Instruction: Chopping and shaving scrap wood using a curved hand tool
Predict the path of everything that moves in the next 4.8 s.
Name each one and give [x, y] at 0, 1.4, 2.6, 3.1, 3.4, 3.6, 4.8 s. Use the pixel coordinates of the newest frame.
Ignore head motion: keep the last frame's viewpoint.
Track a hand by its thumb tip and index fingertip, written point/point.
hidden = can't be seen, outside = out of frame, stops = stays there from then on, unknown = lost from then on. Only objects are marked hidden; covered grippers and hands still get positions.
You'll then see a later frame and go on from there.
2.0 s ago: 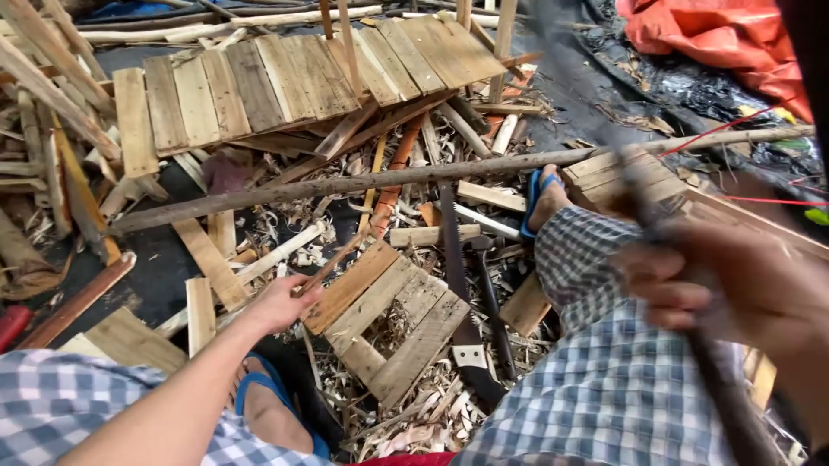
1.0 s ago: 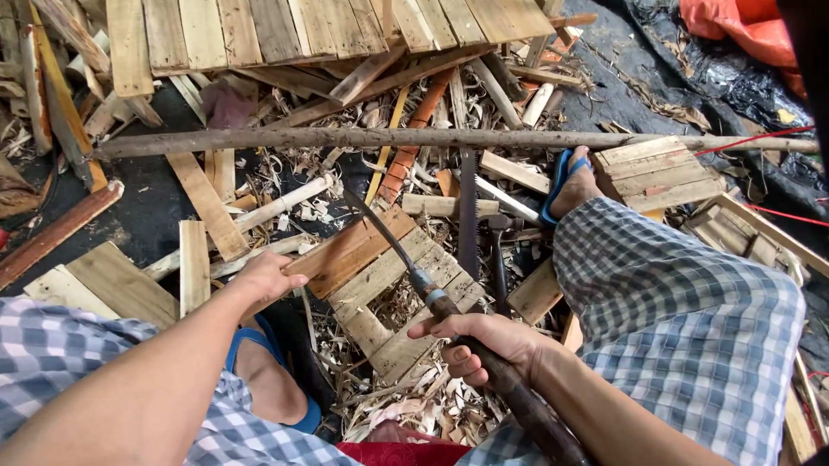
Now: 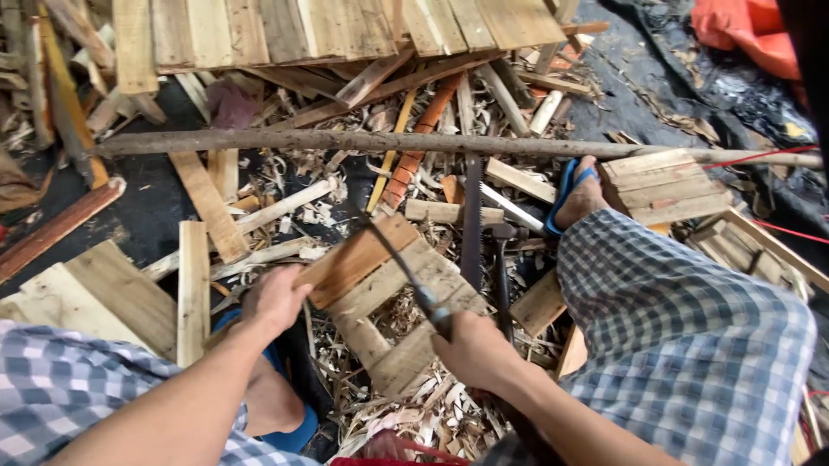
curved billhook knife with long dark handle: [435, 312] [456, 286] [429, 304] [424, 242] [429, 294] [429, 274] [424, 260]
thin flat wooden slat: [303, 281] [301, 259] [300, 272] [304, 272] stops
left hand: [310, 276]/[304, 272] [322, 268]/[313, 257] [303, 275]/[307, 272] [306, 281]/[308, 270] [308, 274]/[309, 266] [308, 275]/[307, 266] [316, 274]/[305, 275]
right hand: [421, 342]/[448, 339] [459, 319]/[462, 325] [430, 337]/[445, 339] [409, 297]/[426, 299] [424, 326]/[439, 334] [427, 308]/[436, 323] [424, 303]/[433, 309]

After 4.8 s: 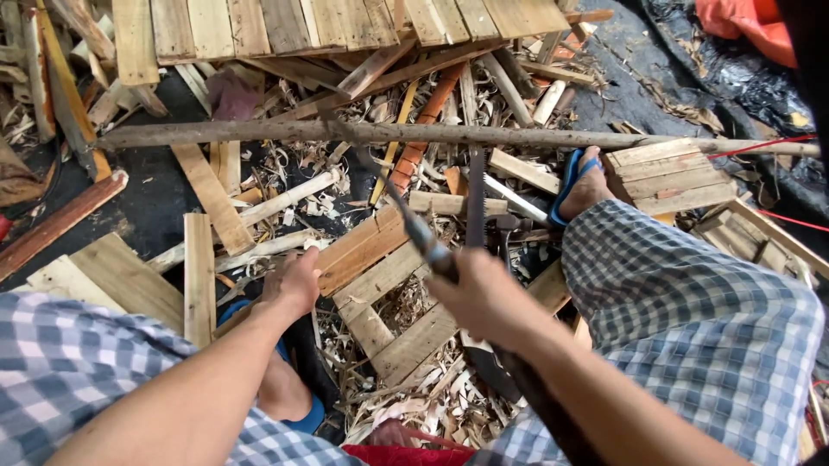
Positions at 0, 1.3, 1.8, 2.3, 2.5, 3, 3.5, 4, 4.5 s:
curved billhook knife with long dark handle: [434, 251] [439, 293] [438, 218] [432, 288] [434, 287] [435, 284] [440, 292] [433, 285] [436, 283]
right hand: [433, 293]/[442, 299] [439, 320]/[449, 328] [429, 270]/[437, 276] [433, 321]/[443, 328] [438, 319]/[446, 325] [437, 314]/[446, 322] [444, 319]/[454, 329] [425, 303]/[442, 302] [432, 312]/[443, 323]

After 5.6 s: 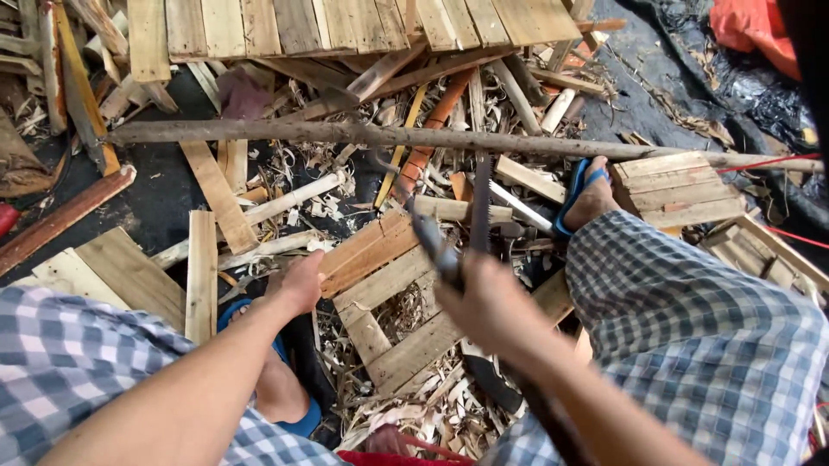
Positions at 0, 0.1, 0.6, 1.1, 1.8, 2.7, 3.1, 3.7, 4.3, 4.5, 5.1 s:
curved billhook knife with long dark handle: [440, 254] [438, 301] [447, 232] [439, 295] [441, 305] [455, 275] [445, 293] [449, 216] [437, 274] [445, 237] [443, 273]
left hand: [326, 269]/[325, 266] [318, 255]/[320, 267] [326, 275]/[328, 254] [315, 280]/[325, 258] [317, 277]/[324, 266] [347, 276]/[351, 257] [324, 274]/[326, 264] [329, 274]/[331, 257] [326, 277]/[325, 258] [328, 281]/[328, 262] [336, 277]/[324, 265]
right hand: [434, 301]/[447, 292] [433, 324]/[454, 310] [441, 284]/[448, 295] [439, 327]/[447, 334] [447, 333]/[453, 338] [450, 306]/[457, 310] [448, 322]/[456, 332] [439, 270]/[443, 275] [437, 311]/[443, 321] [440, 287]/[445, 293] [441, 308]/[449, 320]

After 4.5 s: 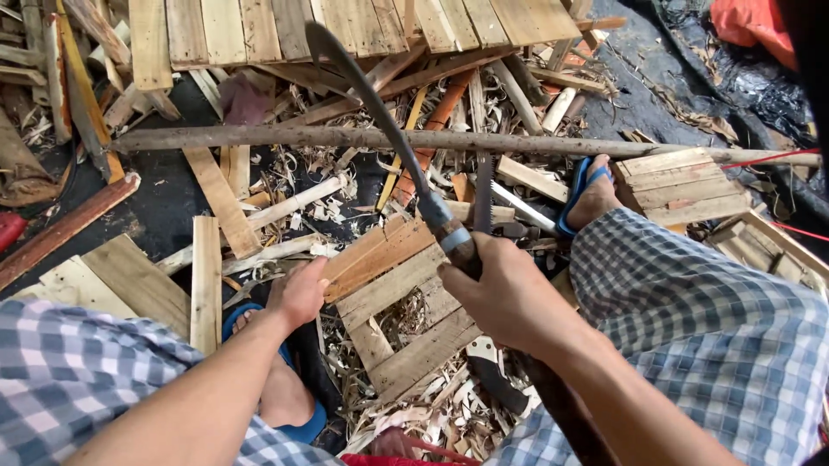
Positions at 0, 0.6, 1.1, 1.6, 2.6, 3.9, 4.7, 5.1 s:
curved billhook knife with long dark handle: [451, 236] [449, 271] [443, 298] [453, 240] [461, 222] [442, 306] [458, 292] [451, 279]
left hand: [333, 280]/[333, 261] [341, 276]/[328, 264] [340, 282]/[329, 270] [333, 273]/[333, 251] [330, 276]/[331, 256] [331, 286]/[328, 270] [335, 268]/[336, 259] [327, 275]/[325, 277]
right hand: [446, 287]/[451, 292] [447, 307]/[456, 319] [440, 328]/[454, 330] [450, 285]/[458, 296] [450, 271]/[458, 275] [440, 337]/[451, 342] [457, 316]/[465, 329] [452, 306]/[459, 320]

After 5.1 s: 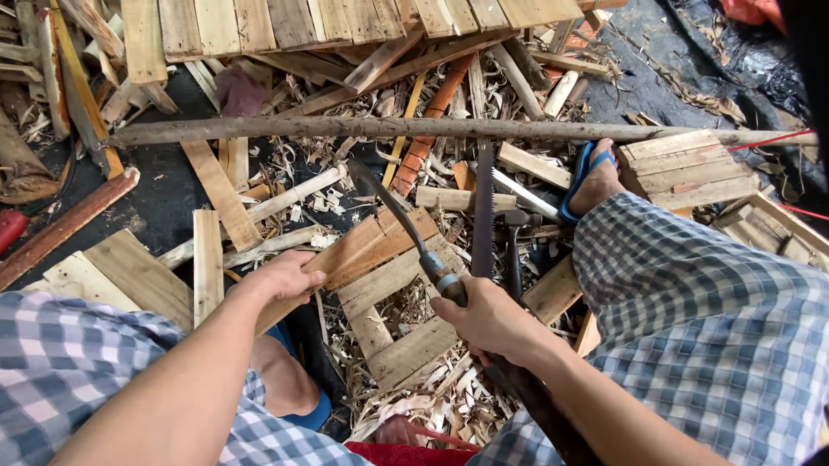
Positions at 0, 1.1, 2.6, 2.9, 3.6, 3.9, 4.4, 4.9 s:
curved billhook knife with long dark handle: [444, 278] [434, 298] [435, 263] [441, 303] [445, 282] [450, 275] [445, 283] [440, 294]
left hand: [322, 276]/[321, 277] [330, 283]/[326, 274] [325, 285]/[324, 265] [332, 285]/[323, 267] [334, 267]/[334, 251] [327, 268]/[328, 256] [325, 279]/[327, 266] [327, 282]/[327, 268]
right hand: [445, 305]/[453, 319] [425, 333]/[446, 335] [426, 308]/[443, 312] [434, 324]/[451, 321] [446, 310]/[450, 316] [448, 308]/[460, 313] [444, 312]/[451, 324] [440, 326]/[449, 334]

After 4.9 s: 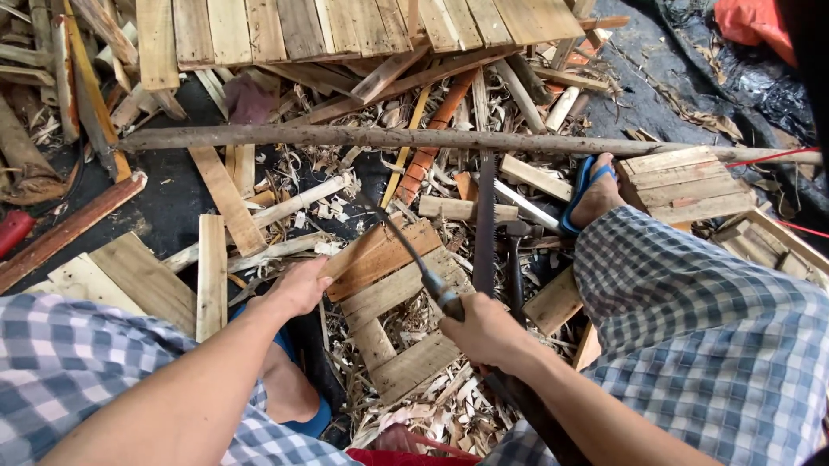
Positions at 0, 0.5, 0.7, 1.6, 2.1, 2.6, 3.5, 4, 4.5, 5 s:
curved billhook knife with long dark handle: [446, 296] [448, 295] [447, 296] [451, 295] [452, 305] [456, 276] [447, 289] [452, 313] [456, 226] [449, 295]
left hand: [331, 283]/[331, 269] [326, 281]/[330, 273] [327, 279]/[333, 263] [338, 278]/[335, 270] [336, 282]/[335, 283] [333, 285]/[331, 280] [329, 277]/[342, 277] [348, 295]/[340, 283] [345, 291]/[330, 268] [332, 293]/[333, 292]
right hand: [445, 328]/[454, 337] [451, 329]/[463, 327] [442, 323]/[450, 326] [449, 323]/[458, 335] [458, 338]/[464, 343] [454, 313]/[463, 331] [460, 331]/[460, 332] [452, 349]/[471, 346] [439, 274]/[454, 278] [454, 340]/[452, 334]

